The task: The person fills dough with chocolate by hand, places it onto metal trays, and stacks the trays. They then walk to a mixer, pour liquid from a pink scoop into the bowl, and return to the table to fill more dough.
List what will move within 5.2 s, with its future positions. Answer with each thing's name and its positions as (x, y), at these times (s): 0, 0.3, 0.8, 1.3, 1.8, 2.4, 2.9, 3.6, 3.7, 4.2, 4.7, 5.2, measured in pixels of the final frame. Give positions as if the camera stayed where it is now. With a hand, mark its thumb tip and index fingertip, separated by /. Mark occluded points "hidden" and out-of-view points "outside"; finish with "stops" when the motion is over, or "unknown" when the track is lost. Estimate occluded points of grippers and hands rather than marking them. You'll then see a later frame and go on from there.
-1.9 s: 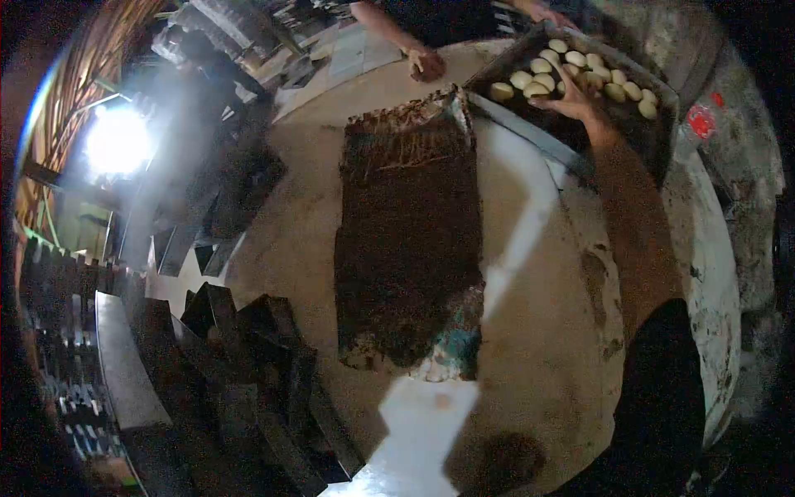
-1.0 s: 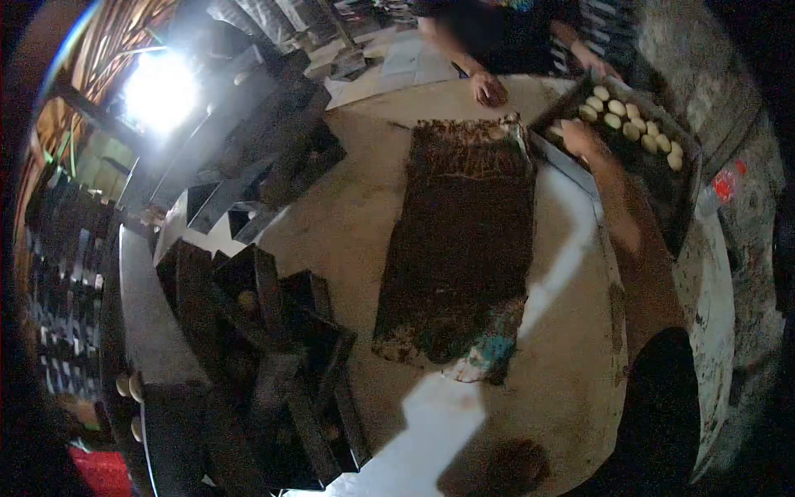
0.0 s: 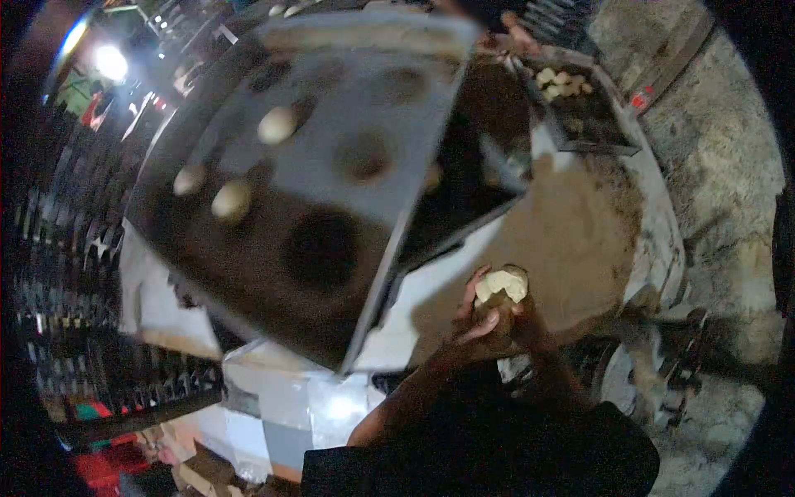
clump of pale dough balls: (501, 287) (374, 396) (403, 365) (482, 304) (374, 369) (256, 422) (148, 355) (156, 295) stops
pair of pale dough balls: hidden hidden hidden hidden (584, 122) (381, 356) (208, 341) (161, 259) stops
pale dough ball: hidden hidden hidden hidden hidden hidden hidden (149, 314) (144, 319) (110, 385) (123, 420) (146, 362)
left hand: (502, 316)/(486, 268) (362, 400)/(364, 363) (396, 371)/(403, 342) (474, 275)/(461, 262) (468, 303)/(463, 281) (248, 441)/(241, 414) (136, 363)/(132, 357) (151, 317)/(146, 311) (143, 316)/(142, 314) (114, 388)/(116, 378) (124, 421)/(120, 410) (144, 364)/(152, 358)
right hand: (513, 318)/(502, 288) (387, 426)/(388, 371) (568, 170)/(572, 164) (563, 117)/(574, 106) (589, 127)/(596, 120) (367, 366)/(372, 351) (174, 351)/(178, 342) (144, 276)/(139, 258) (141, 287)/(138, 274) (113, 396)/(101, 384) (121, 424)/(117, 409) (140, 348)/(146, 342)

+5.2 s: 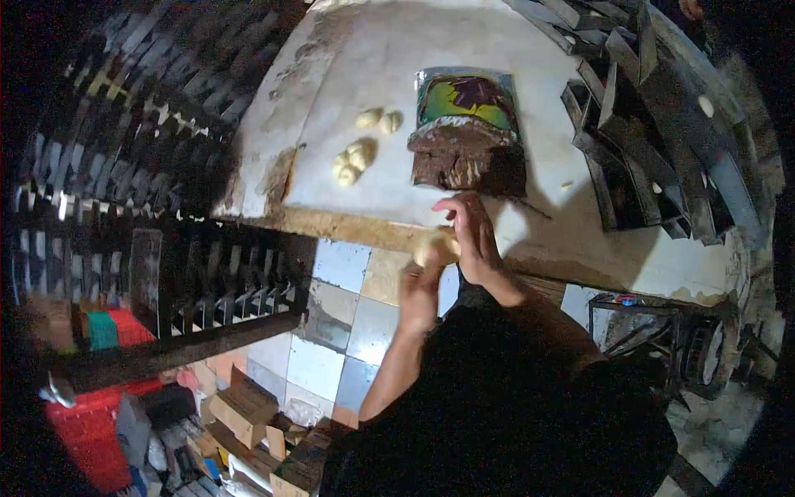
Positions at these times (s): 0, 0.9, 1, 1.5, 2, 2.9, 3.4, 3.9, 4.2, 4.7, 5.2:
pale dough ball: (436, 248) (395, 216) (400, 213) (453, 180) (433, 180) (298, 411) (491, 375) (738, 234) (769, 193) hidden hidden
thin metal filling utensil: (535, 209) (460, 189) (469, 191) (512, 191) (534, 208) stops
left hand: (432, 251)/(445, 243) (379, 216)/(384, 206) (384, 215)/(391, 206) (432, 175)/(445, 170) (448, 195)/(430, 165) (328, 429)/(298, 384) (528, 414)/(442, 315) (709, 273)/(710, 258) (731, 273)/(744, 235) (476, 210)/(471, 201) (365, 194)/(357, 195)
right hand: (454, 218)/(440, 213) (487, 187)/(474, 180) (490, 188)/(480, 185) (532, 194)/(523, 186) (446, 202)/(450, 174) (313, 421)/(299, 410) (510, 381)/(516, 380) (707, 278)/(717, 259) unknown

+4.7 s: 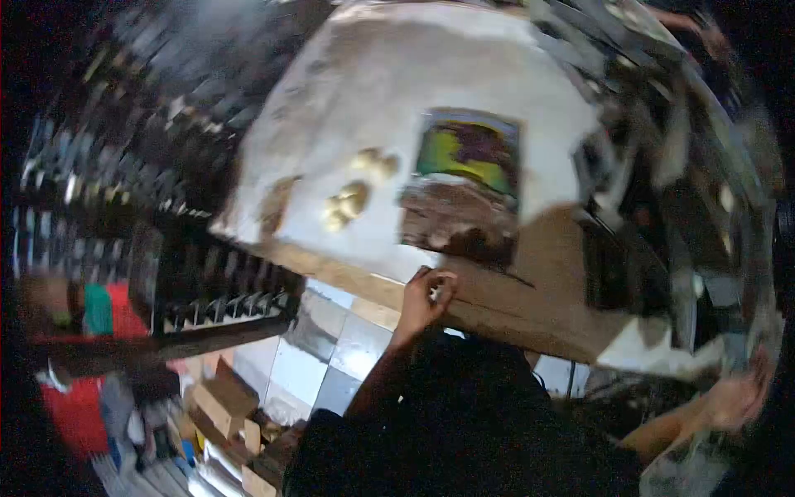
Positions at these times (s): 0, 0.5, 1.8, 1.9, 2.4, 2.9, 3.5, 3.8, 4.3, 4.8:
pale dough ball: hidden (345, 242) (410, 402) (414, 399) (367, 317) (408, 257) (439, 263) (347, 356) (305, 460) (418, 481)
thin metal filling utensil: (518, 278) (518, 278) (518, 278) (518, 278) (500, 263) (465, 256) (464, 249) (517, 279) stops
left hand: (451, 286)/(448, 276) (351, 244)/(344, 242) (398, 398)/(415, 393) (393, 393)/(414, 386) (349, 320)/(362, 296) (395, 258)/(405, 248) (413, 263)/(430, 245) (374, 379)/(318, 342) (330, 457)/(308, 448) outside/(416, 477)
right hand: (749, 361)/(760, 322) (574, 281)/(576, 273) (414, 383)/(405, 373) (429, 355)/(429, 350) (496, 286)/(485, 262) (485, 260)/(479, 258) (467, 284)/(469, 266) (368, 365)/(362, 360) (313, 477)/(304, 462) (438, 487)/(435, 489)

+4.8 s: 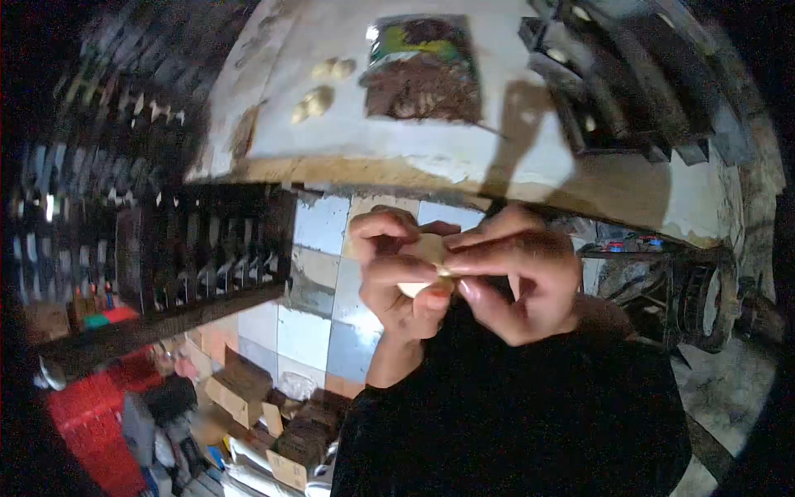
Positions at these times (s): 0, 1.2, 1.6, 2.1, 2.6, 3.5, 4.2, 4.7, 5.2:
pale dough ball: hidden hidden hidden (281, 142) (558, 75) (285, 333) (429, 133) (373, 111) (370, 108)
thin metal filling utensil: (489, 129) (489, 129) (489, 129) (489, 129) (489, 129) (489, 129) (489, 129) (456, 117) (437, 109)
left hand: (445, 305)/(419, 256) (699, 97)/(688, 58) (320, 117)/(313, 118) (287, 128)/(289, 136) (566, 94)/(531, 50) (289, 337)/(268, 312) (426, 125)/(445, 131) (354, 108)/(370, 106) (357, 107)/(360, 106)
right hand: (462, 286)/(455, 263) (703, 60)/(697, 52) unknown

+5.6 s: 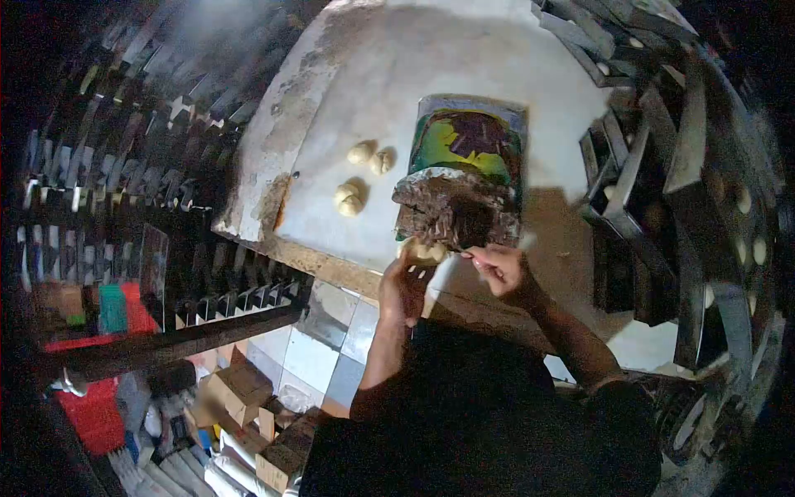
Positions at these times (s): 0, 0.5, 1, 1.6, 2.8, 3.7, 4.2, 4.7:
pale dough ball: (422, 252) (414, 277) (314, 376) (319, 466) (642, 420) hidden hidden (759, 230)
thin metal filling utensil: (460, 252) (452, 251) (520, 275) stops
left hand: (401, 250)/(415, 239) (391, 280)/(406, 259) (348, 406)/(297, 381) (315, 480)/(310, 468) (683, 414)/(661, 409) (692, 240)/(692, 223) (358, 214)/(342, 212) (532, 354)/(512, 345)
right hand: (480, 265)/(469, 251) (464, 284)/(462, 267) (324, 409)/(319, 404) (319, 481)/(321, 471) (651, 419)/(652, 413) (722, 164)/(718, 129) (709, 347)/(718, 333) (629, 409)/(634, 386)

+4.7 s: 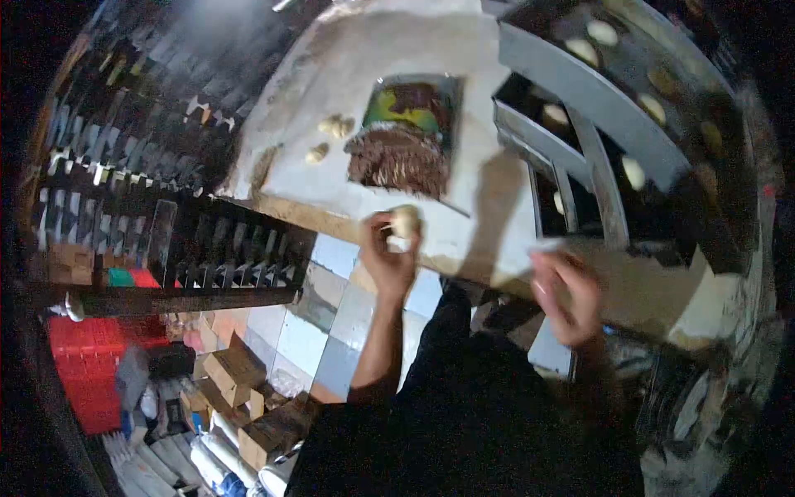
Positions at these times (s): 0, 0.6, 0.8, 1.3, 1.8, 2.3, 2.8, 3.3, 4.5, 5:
pale dough ball: (404, 222) (294, 338) (266, 358) (291, 295) (314, 223) (313, 185) (350, 175) (265, 203) (271, 351) (563, 267)
thin metal filling utensil: (455, 209) (455, 209) (455, 209) (455, 209) (436, 201) (408, 189) (420, 190) (450, 206) stops
left hand: (419, 232)/(391, 214) (299, 355)/(280, 328) (271, 363)/(261, 344) (290, 299)/(305, 292) (301, 224)/(315, 220) (302, 184)/(314, 177) (332, 173)/(351, 169) (283, 224)/(261, 200) (286, 389)/(252, 315) (588, 264)/(576, 263)
right hand: (536, 286)/(537, 258) (322, 353)/(306, 345) (261, 367)/(258, 345) (299, 276)/(303, 270) (440, 206)/(443, 188) (412, 189)/(405, 182) (427, 196)/(419, 183) (269, 215)/(268, 200) (290, 369)/(281, 358) (586, 291)/(582, 262)

